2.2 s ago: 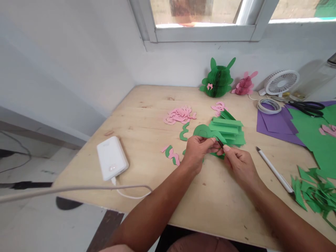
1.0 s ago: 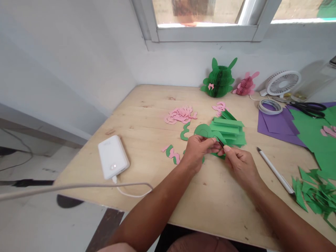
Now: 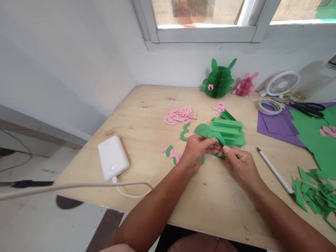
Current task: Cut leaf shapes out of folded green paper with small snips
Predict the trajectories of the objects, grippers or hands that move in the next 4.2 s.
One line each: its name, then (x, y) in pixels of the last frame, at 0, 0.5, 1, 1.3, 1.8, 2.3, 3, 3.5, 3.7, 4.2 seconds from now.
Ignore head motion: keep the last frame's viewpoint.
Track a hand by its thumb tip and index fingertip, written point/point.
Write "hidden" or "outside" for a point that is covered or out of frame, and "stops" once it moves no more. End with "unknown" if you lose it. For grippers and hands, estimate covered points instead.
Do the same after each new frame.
small thread snips: (222, 146) (222, 145) (222, 145) (222, 146) (222, 146) (221, 146) (222, 146) (233, 140) (237, 145) (239, 145)
green paper piece with traced outlines: (205, 132) (205, 131) (206, 132) (206, 132) (206, 132) (206, 132) (205, 131) (210, 134) (218, 144) (227, 141)
left hand: (219, 139)/(219, 144) (218, 138)/(219, 143) (220, 140)/(219, 145) (219, 140)/(219, 145) (219, 141)/(219, 145) (218, 141)/(219, 145) (218, 141)/(218, 144) (220, 144)/(219, 147) (225, 156)/(226, 158) (223, 150)/(218, 151)
right hand: (222, 147)/(219, 159) (222, 146)/(219, 158) (223, 147)/(219, 159) (222, 146)/(219, 159) (222, 147)/(219, 159) (222, 147)/(219, 159) (223, 146)/(220, 160) (231, 144)/(225, 151) (227, 148)/(226, 150) (227, 148)/(234, 157)

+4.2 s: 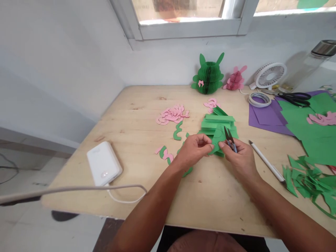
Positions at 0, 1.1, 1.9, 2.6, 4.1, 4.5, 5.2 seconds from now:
small thread snips: (230, 140) (214, 146) stops
green paper piece with traced outlines: (219, 137) (209, 126) (210, 125) (209, 125) stops
left hand: (215, 147)/(211, 147) (207, 134)/(203, 136) (209, 133)/(205, 136) (209, 134)/(206, 138) (209, 137)/(204, 139) (208, 138)/(204, 139) (206, 139)/(202, 140)
right hand: (219, 143)/(226, 152) (216, 145)/(211, 158) (216, 142)/(210, 155) (217, 140)/(211, 153) (215, 141)/(211, 154) (215, 142)/(211, 156) (214, 143)/(210, 158)

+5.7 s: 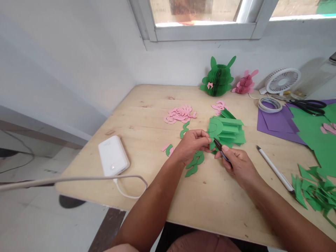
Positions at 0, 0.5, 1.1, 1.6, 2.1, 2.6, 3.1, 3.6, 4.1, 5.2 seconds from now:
green paper piece with traced outlines: (215, 129) (215, 129) (215, 129) (215, 129) (215, 128) (215, 128) (215, 129) (216, 130) (222, 129) (223, 132)

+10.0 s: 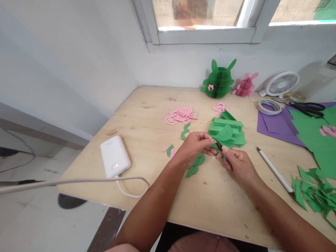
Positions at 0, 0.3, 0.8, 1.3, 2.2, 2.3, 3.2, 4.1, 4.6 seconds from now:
small thread snips: (221, 148) (221, 148) (220, 149) (220, 149) (223, 148) (224, 147) (257, 138) (255, 135) (245, 138)
green paper piece with traced outlines: (225, 134) (226, 135) (226, 137) (226, 137) (221, 136) (219, 141) (237, 138) (240, 135) (230, 145)
left hand: (216, 143)/(213, 145) (215, 142)/(212, 144) (215, 144)/(212, 145) (214, 144)/(211, 145) (214, 143)/(210, 145) (216, 143)/(211, 145) (224, 151)/(219, 154) (264, 158)/(272, 148) (227, 143)/(223, 146)
right hand: (221, 146)/(217, 161) (221, 146)/(217, 161) (220, 146)/(217, 161) (220, 147)/(217, 162) (223, 145)/(219, 159) (225, 144)/(220, 157) (242, 137)/(252, 149) (242, 140)/(244, 149) (235, 141)/(244, 152)

